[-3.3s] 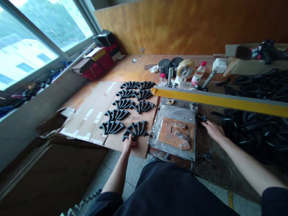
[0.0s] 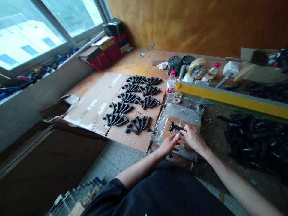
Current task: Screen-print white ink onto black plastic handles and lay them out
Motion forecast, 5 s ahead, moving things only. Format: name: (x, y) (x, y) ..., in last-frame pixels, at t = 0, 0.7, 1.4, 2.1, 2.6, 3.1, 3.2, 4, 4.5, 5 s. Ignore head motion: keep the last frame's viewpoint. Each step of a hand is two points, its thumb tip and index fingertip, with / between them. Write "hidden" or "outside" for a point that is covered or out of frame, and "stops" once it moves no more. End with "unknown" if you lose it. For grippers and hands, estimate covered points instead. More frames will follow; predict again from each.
screen-printing frame with yellow edge: (212, 96) (212, 96) (212, 96) (212, 96) (212, 96) (212, 96) (212, 96) (212, 96) (186, 132) (185, 132)
ink-covered squeegee: hidden (199, 88) (199, 88) (199, 88) (199, 88) (199, 88) (199, 88) (199, 88) (199, 88) (187, 137)
black plastic handle: (134, 126) (132, 123) (135, 115) (137, 113) stops
black plastic handle: (131, 130) (129, 126) (132, 118) (133, 115) stops
bunch of black plastic handles: (143, 122) (138, 119) (143, 113) (145, 114) stops
black plastic handle: (176, 127) (131, 130) (132, 120) hidden hidden hidden (139, 132) (142, 134) (145, 136) (145, 136)
black plastic handle: hidden hidden hidden hidden hidden (253, 152) (251, 149) (179, 129) hidden hidden
left hand: (179, 132)/(181, 137) (135, 127)/(137, 128) (136, 117)/(139, 120) unknown
right hand: (180, 130)/(182, 132) (142, 125)/(145, 122) (144, 118)/(149, 116) (250, 145)/(249, 142) (246, 147)/(248, 147) (253, 154)/(250, 147) (246, 150)/(246, 142) (174, 135)/(173, 125) (204, 116)/(208, 108) (190, 136)/(185, 137)

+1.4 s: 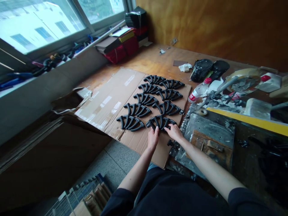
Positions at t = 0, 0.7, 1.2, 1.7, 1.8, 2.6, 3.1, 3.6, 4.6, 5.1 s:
screen-printing frame with yellow edge: (248, 118) (248, 118) (248, 118) (248, 118) (248, 118) (266, 121) (213, 153) (211, 151) (277, 160) outside
ink-covered squeegee: (257, 109) (257, 109) (257, 109) (257, 109) (257, 109) (257, 109) (257, 109) (234, 172) (269, 109) (269, 109)
black plastic handle: (153, 130) hidden hidden hidden (158, 143) (170, 152) (185, 165) stops
black plastic handle: hidden hidden hidden outside outside (233, 166) hidden hidden hidden (230, 171)
right hand: (165, 128)/(169, 125) outside outside outside outside (206, 158)/(205, 146) (257, 147)/(263, 138) (232, 167)/(224, 167) unknown

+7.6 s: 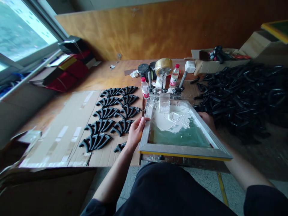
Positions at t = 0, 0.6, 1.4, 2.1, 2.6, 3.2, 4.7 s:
screen-printing frame with yellow edge: (176, 127) (175, 129) (172, 131) (170, 129) (170, 129) (172, 130) (184, 95)
ink-covered squeegee: (164, 103) (164, 103) (171, 114) (165, 118) (168, 126) (166, 108) (167, 85)
left hand: (145, 117)/(149, 120) (149, 125)/(150, 128) (150, 130)/(151, 128) (151, 132)/(149, 126) (150, 132)/(149, 127) (149, 129)/(148, 124) (124, 141)/(123, 147)

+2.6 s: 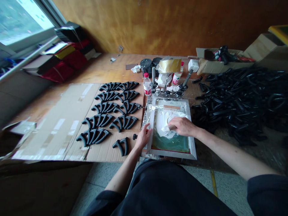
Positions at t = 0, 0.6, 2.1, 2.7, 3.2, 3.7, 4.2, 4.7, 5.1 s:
screen-printing frame with yellow edge: (171, 128) (172, 128) (188, 94) (178, 125) (170, 127) (171, 128) (183, 120) (189, 94) (189, 94)
ink-covered squeegee: (171, 124) (169, 106) (172, 83) (172, 83) (167, 123) (168, 135) (170, 83) stops
black plastic handle: hidden hidden (176, 126) hidden hidden hidden hidden (169, 132) (113, 154)
left hand: (151, 129)/(150, 124) (150, 126)/(150, 121) (124, 138)/(122, 143) (146, 118)/(152, 119) (151, 132)/(150, 128) (152, 132)/(150, 130) (142, 113)/(150, 113) (163, 131)/(167, 135) (115, 147)/(119, 152)
right hand: (173, 128)/(168, 129) (171, 106)/(170, 96) (176, 127)/(171, 124) unknown

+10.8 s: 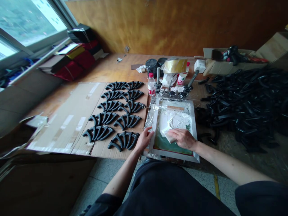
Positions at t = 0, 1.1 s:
screen-printing frame with yellow edge: (174, 130) (190, 96)
ink-covered squeegee: (171, 136) (177, 85)
left hand: (153, 131)/(152, 128) (165, 129)/(169, 133)
right hand: (174, 134)/(167, 133) (171, 128)/(172, 130)

